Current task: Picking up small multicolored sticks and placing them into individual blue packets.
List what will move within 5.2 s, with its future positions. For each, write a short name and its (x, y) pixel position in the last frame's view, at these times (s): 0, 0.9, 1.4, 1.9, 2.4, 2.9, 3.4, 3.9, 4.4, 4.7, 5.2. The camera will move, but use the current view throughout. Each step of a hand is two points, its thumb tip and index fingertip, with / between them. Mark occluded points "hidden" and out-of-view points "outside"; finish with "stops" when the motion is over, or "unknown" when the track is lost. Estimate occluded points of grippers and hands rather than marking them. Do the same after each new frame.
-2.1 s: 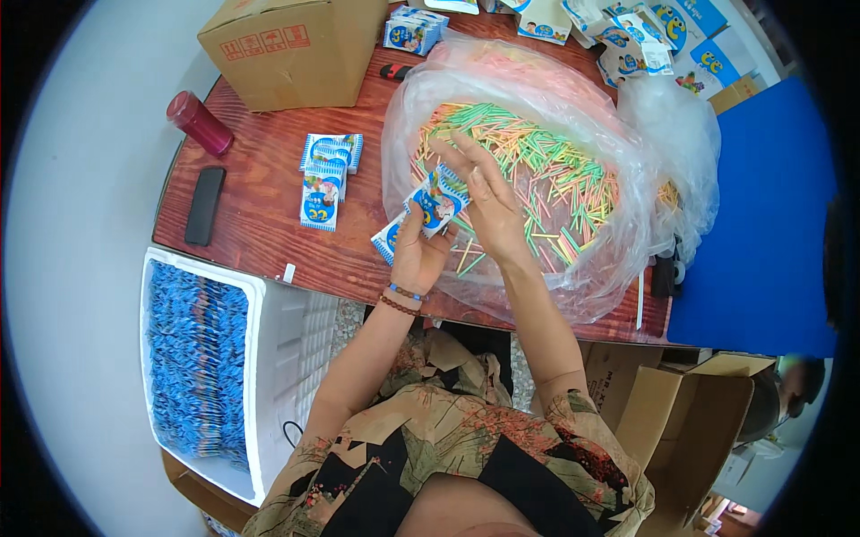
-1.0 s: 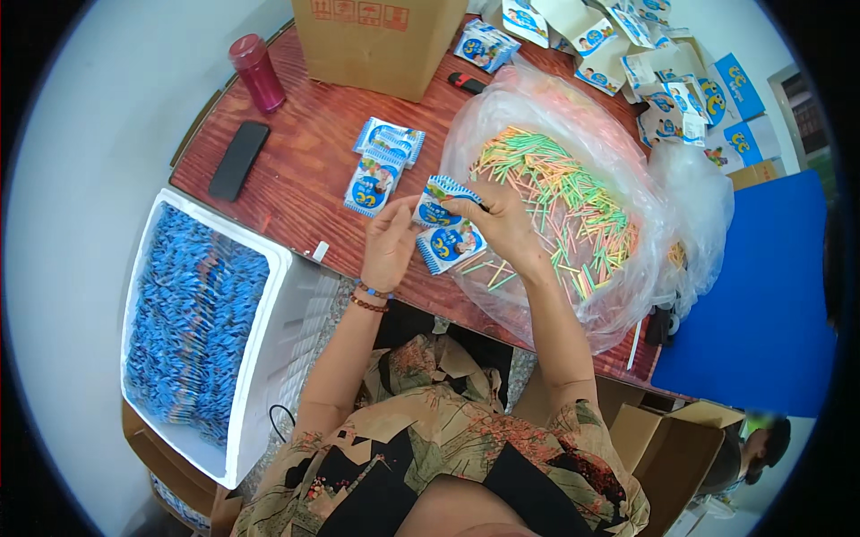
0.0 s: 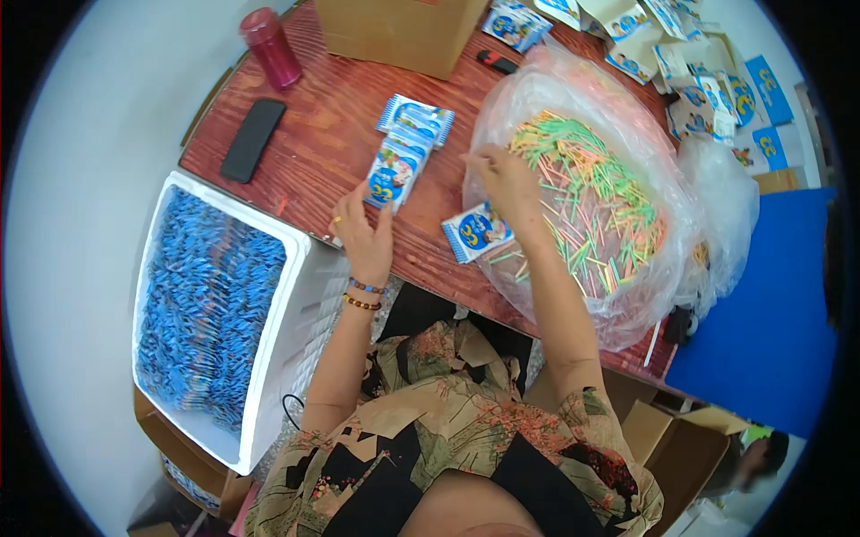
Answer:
blue candy packet: (477, 231) (491, 214) (496, 230) (499, 235) (512, 234) (489, 231) (485, 231) stops
bunch of mostly yellow sticks: hidden hidden hidden hidden hidden hidden hidden (537, 147) (548, 143) (575, 170) (538, 193)
left hand: (392, 207)/(371, 187) (463, 204)/(459, 198) (469, 219)/(472, 215) (469, 222)/(474, 219) (468, 214)/(483, 217) (453, 217)/(470, 222) (453, 220)/(470, 225) (455, 219)/(472, 225) (458, 219)/(474, 224) (455, 220)/(469, 221) (450, 219)/(466, 224)
right hand: (470, 158)/(477, 162) (502, 207)/(499, 207) (502, 225)/(501, 229) (504, 233)/(499, 232) (510, 261)/(512, 239) (547, 174)/(548, 162) (534, 144)/(528, 133) (538, 154)/(536, 138) (550, 139)/(548, 122) (568, 166)/(563, 158) (534, 189)/(536, 183)

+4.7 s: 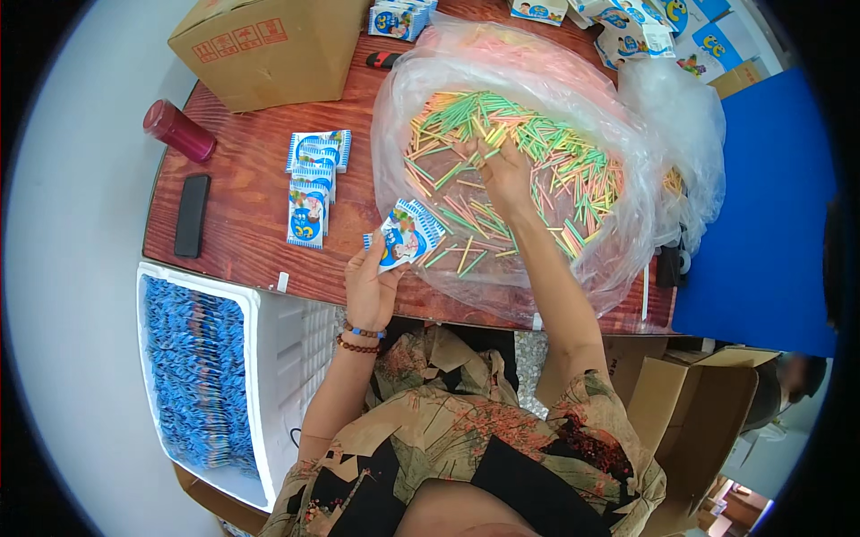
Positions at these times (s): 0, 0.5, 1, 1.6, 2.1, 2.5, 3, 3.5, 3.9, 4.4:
blue candy packet: (398, 242) (396, 241) (403, 233) (417, 226) (402, 217) (380, 198) (334, 230) (310, 216) (304, 228) (304, 228)
blue candy packet: (425, 224) (425, 224) (425, 224) (425, 224) (425, 224) (425, 224) (425, 224) (425, 224) (398, 237) (386, 220)
bunch of mostly yellow sticks: (490, 142) (465, 177) (496, 170) (473, 203) hidden hidden hidden hidden hidden hidden
left hand: (376, 236)/(392, 233) (371, 238)/(391, 237) (379, 227)/(395, 227) (388, 221)/(409, 215) (377, 212)/(397, 199) (353, 213)/(369, 196) (267, 268)/(271, 248) (317, 246)/(305, 232) (397, 241)/(376, 231) (371, 223)/(363, 220)
right hand: (481, 140)/(474, 134) (459, 176)/(459, 168) (502, 160)/(485, 147) (487, 192)/(470, 184) (479, 187)/(452, 156) (455, 193)/(446, 169) (350, 227)/(354, 223) (337, 192)/(340, 189) (413, 217)/(424, 199) (414, 199)/(422, 196)

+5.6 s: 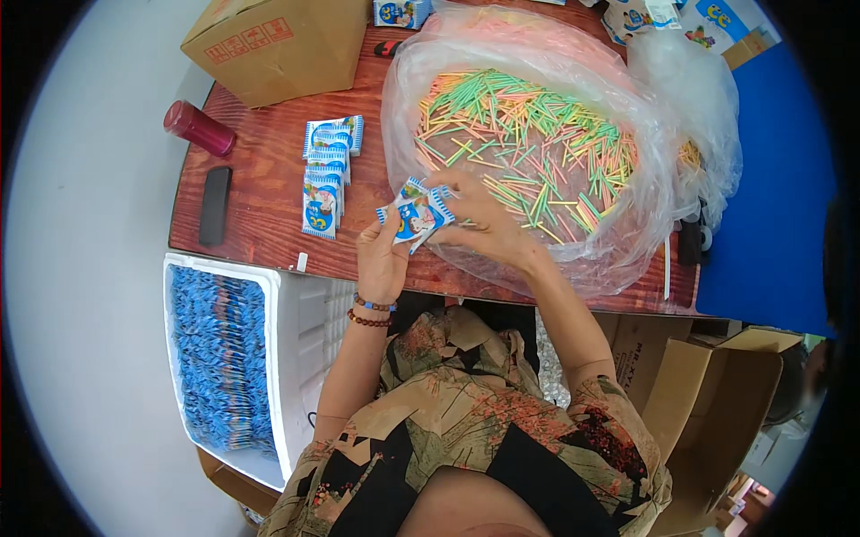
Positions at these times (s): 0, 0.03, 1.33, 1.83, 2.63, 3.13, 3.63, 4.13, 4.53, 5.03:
blue candy packet: (418, 215) (421, 216) (390, 221) (392, 222) (395, 223) (395, 224) (433, 205) (441, 204) (434, 206) (400, 195)
bunch of pink and yellow sticks: hidden hidden hidden (480, 188) (529, 146) (507, 168) (523, 160) (490, 179) (480, 184) hidden
left hand: (390, 210)/(407, 208) (391, 211)/(408, 208) (366, 218)/(382, 217) (368, 219)/(382, 215) (373, 219)/(386, 214) (375, 219)/(388, 214) (403, 205)/(418, 200) (407, 202)/(427, 194) (403, 203)/(423, 195) (375, 199)/(396, 180)
right hand: (442, 232)/(435, 208) (440, 234)/(431, 212) (500, 187)/(514, 169) (482, 194)/(491, 181) (514, 158)/(508, 157) (497, 173)/(498, 169) (524, 157)/(515, 145) (503, 174)/(493, 158) (493, 178)/(484, 169) (405, 215)/(399, 158)

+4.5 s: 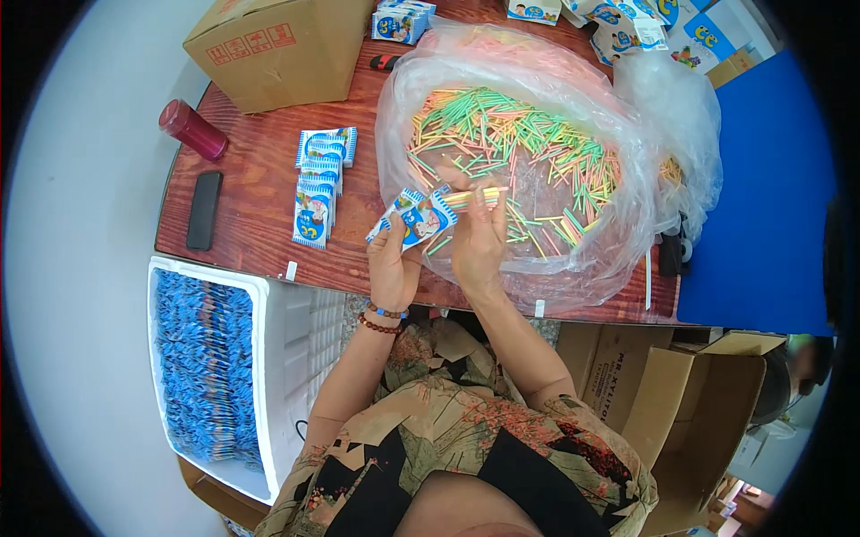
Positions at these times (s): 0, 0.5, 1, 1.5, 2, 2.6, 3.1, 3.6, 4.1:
blue candy packet: (426, 219) (392, 207) (342, 223) (309, 214) stops
blue candy packet: (398, 209) (398, 209) (398, 209) (398, 209) (405, 224) (397, 205) (394, 206) (409, 222) (423, 224)
left hand: (395, 216)/(414, 208) (367, 211)/(388, 193) (320, 237)/(326, 222) (324, 245)/(307, 233) (321, 244)/(298, 230) (385, 218)/(372, 211) (376, 207)/(380, 202) (385, 216)/(394, 214) (390, 217)/(408, 217)
right hand: (485, 193)/(476, 184) (400, 227)/(396, 171) (364, 223)/(363, 213) (322, 206)/(326, 199) (421, 207)/(433, 194) (421, 192)/(425, 188) (430, 201)/(430, 203) (433, 215)/(429, 218) (436, 249)/(430, 220)

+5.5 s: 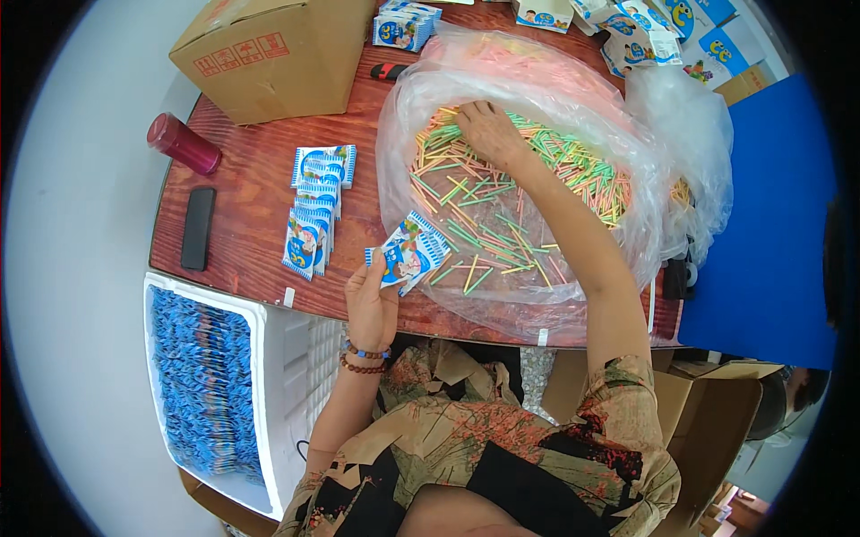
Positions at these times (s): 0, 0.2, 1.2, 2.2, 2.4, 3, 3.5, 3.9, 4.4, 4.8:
blue candy packet: (402, 256) (402, 258) (411, 264) (413, 268) (414, 269) (442, 247) (442, 247) (441, 243) (417, 226) (394, 232)
bunch of green sticks: hidden hidden (495, 181) (486, 195) (497, 192) (515, 211) (494, 232) (479, 231) hidden hidden
right hand: (469, 129)/(465, 120) (468, 129)/(465, 120) (480, 187)/(477, 179) (479, 201)/(488, 186) (481, 197)/(485, 186) (524, 203)/(512, 185) (502, 224)/(493, 207) (492, 219)/(471, 215) (471, 226)/(457, 209) (430, 222)/(430, 224)

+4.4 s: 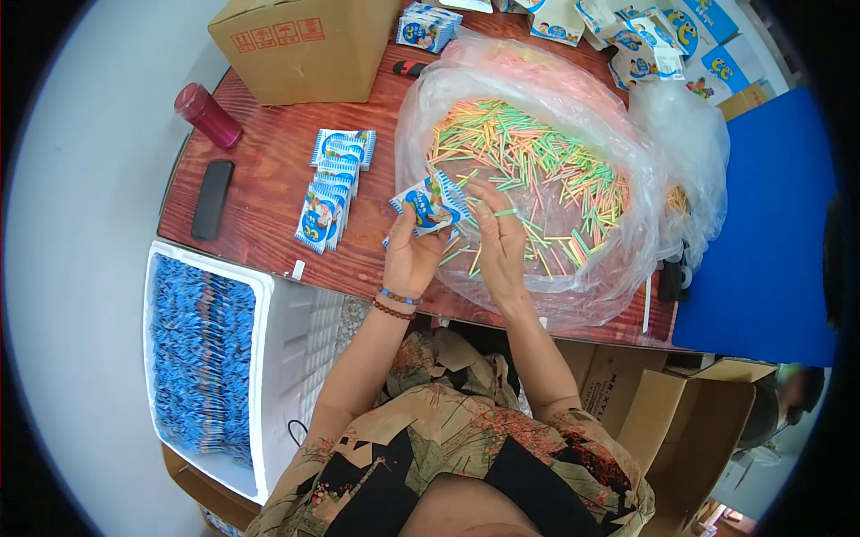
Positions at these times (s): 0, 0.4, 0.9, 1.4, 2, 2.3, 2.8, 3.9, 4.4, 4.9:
blue candy packet: (431, 203) (411, 205) (316, 222) (320, 229) stops
blue candy packet: (421, 224) (421, 224) (421, 224) (421, 224) (411, 217) (416, 213) (421, 223) (436, 233) (444, 239) (444, 237)
left hand: (405, 204)/(425, 190) (400, 210)/(410, 197) (325, 255)/(299, 239) (358, 247)/(336, 230) (397, 234)/(387, 229) (395, 213)/(392, 202) (397, 216)/(404, 211) (394, 222)/(411, 223) (404, 231)/(421, 228) (398, 228)/(415, 231)
right hand: (481, 205)/(469, 190) (443, 201)/(443, 204) (332, 207)/(341, 206) (457, 198)/(460, 187) (438, 200)/(437, 192) (443, 198)/(436, 195) (442, 220)/(439, 218) (449, 252)/(448, 222) (442, 264)/(425, 237) (455, 259)/(444, 244)

